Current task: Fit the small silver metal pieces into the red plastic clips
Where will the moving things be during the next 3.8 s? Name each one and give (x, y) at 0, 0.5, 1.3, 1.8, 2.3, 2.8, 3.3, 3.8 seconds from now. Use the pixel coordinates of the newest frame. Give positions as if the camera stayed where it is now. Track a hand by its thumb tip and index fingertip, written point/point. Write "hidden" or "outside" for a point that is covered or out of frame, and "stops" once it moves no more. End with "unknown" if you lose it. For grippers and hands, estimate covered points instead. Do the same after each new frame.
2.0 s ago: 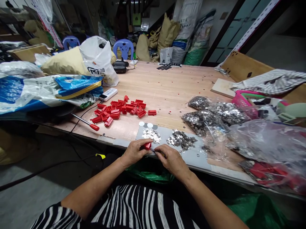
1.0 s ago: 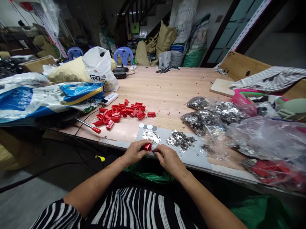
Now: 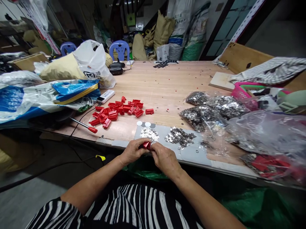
red plastic clip: (147, 145) (141, 145) (148, 152) (151, 159) hidden hidden hidden hidden
red plastic clip: (139, 113) (139, 113) (139, 113) (139, 113) (139, 113) (139, 113) (140, 114) (147, 135)
small screwdriver: (156, 150) (160, 148) hidden hidden (169, 141) (167, 144) (166, 147) (168, 140)
left hand: (149, 150)/(152, 143) (143, 143)/(141, 142) (145, 144)/(149, 147) (149, 156)/(145, 159) (153, 170)/(155, 166) (140, 119)/(140, 111) (141, 117)/(141, 116) (151, 138)/(149, 129)
right hand: (153, 151)/(149, 150) (160, 150)/(155, 146) (155, 149)/(150, 150) (152, 163)/(151, 155) (169, 142)/(169, 140) (167, 144)/(167, 145) (166, 147)/(164, 147) (167, 142)/(166, 141)

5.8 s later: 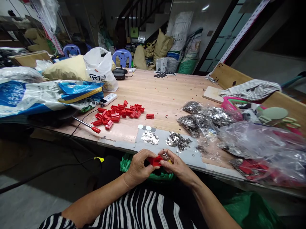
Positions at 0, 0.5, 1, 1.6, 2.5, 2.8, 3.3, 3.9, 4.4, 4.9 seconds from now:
red plastic clip: (155, 161) (149, 154) (145, 150) (146, 146) (151, 150) (152, 151) (149, 149) (150, 149) (150, 151) (149, 153)
small screwdriver: (167, 157) (166, 143) (162, 138) (163, 147) (162, 154) (165, 152) (161, 154) (156, 154) stops
left hand: (159, 166)/(156, 158) (151, 158)/(146, 151) (148, 154)/(143, 147) (149, 150)/(146, 139) (151, 152)/(154, 141) (153, 153)/(154, 141) (151, 153)/(156, 145) (151, 153)/(156, 146) (151, 155)/(153, 147) (147, 148)/(145, 151)
right hand: (161, 160)/(159, 155) (162, 144)/(162, 145) (160, 139)/(160, 140) (156, 147)/(156, 146) (156, 157)/(155, 157) (161, 153)/(158, 151) (160, 154)/(156, 152) (158, 155)/(154, 155) (159, 153)/(155, 152) (157, 157)/(152, 145)

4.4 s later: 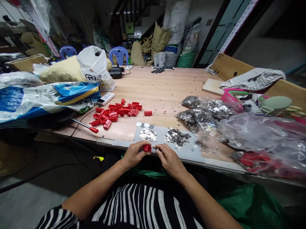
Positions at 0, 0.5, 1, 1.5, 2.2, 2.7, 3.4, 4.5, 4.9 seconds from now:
red plastic clip: (147, 148) (146, 150) (147, 151) (148, 165) hidden hidden hidden hidden hidden
red plastic clip: (148, 113) (148, 113) (148, 113) (148, 113) (148, 113) (150, 112) (150, 133) (142, 148) (142, 150)
small screwdriver: (156, 149) (155, 150) (154, 151) (163, 144) (159, 140) (162, 140) (162, 139) (174, 137) (170, 139)
left hand: (150, 152)/(152, 144) (144, 145)/(142, 149) (145, 146)/(147, 148) (151, 170)/(155, 163) (149, 118)/(150, 111) (154, 113)/(152, 111) (146, 130)/(149, 129) (140, 145)/(144, 143) (142, 147)/(144, 142)
right hand: (157, 150)/(153, 149) (155, 153)/(149, 142) (154, 153)/(148, 146) (162, 145)/(161, 145) (159, 140)/(159, 142) (160, 140)/(158, 140) (161, 140)/(158, 138) (172, 137)/(169, 137) (169, 140)/(168, 139)

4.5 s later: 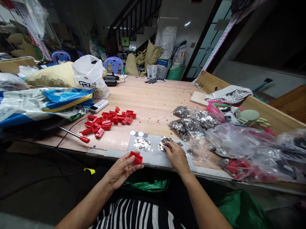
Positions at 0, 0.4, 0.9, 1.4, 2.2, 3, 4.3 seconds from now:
red plastic clip: (136, 158) (136, 161) (135, 161) (135, 162) (135, 162) (138, 158) (143, 162)
small screwdriver: (167, 146) (163, 148) (162, 151) (161, 151) (162, 146) (161, 153) (152, 160)
left hand: (134, 155)/(138, 153) (136, 157)/(137, 152) (136, 158)/(137, 153) (135, 158)/(137, 154) (136, 159)/(137, 154) (142, 162)/(139, 155) (146, 164)/(147, 155)
right hand: (165, 146)/(162, 145) (163, 149)/(161, 148) (163, 151)/(161, 152) (161, 151)/(159, 150) (162, 148)/(159, 147) (160, 154)/(159, 154) (150, 161)/(147, 162)

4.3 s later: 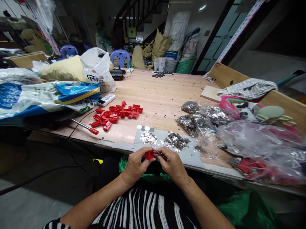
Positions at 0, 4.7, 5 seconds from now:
red plastic clip: (150, 155) (162, 153) (160, 153)
small screwdriver: (159, 154) (170, 153) (170, 152)
right hand: (157, 155)/(154, 155) (165, 154)/(165, 152) (165, 152)/(164, 151)

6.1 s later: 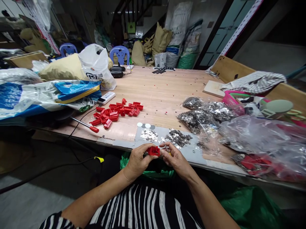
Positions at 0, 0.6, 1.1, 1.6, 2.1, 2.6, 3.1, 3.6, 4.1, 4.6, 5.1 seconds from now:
red plastic clip: (153, 151) (145, 147) (143, 146) (144, 145) (147, 149) (146, 147) (146, 145) (146, 146) (146, 145) (146, 146) (143, 146)
small screwdriver: (166, 148) (168, 142) (162, 140) (158, 145) (156, 153) (160, 147) (156, 150) (153, 150) (154, 151) (157, 150) (160, 150)
left hand: (157, 155)/(157, 147) (148, 150)/(148, 142) (146, 149)/(147, 141) (146, 147)/(146, 136) (148, 149)/(149, 139) (150, 152)/(149, 142) (148, 150)/(151, 141) (149, 150)/(151, 142) (148, 150)/(151, 143) (149, 150)/(152, 142) (143, 142)/(141, 145)
right hand: (161, 149)/(160, 147) (167, 144)/(163, 142) (161, 141)/(161, 140) (153, 145)/(153, 147) (152, 154)/(151, 157) (158, 150)/(153, 147) (156, 151)/(152, 150) (155, 151)/(151, 151) (154, 151)/(151, 152) (153, 151)/(149, 150) (159, 152)/(155, 148)

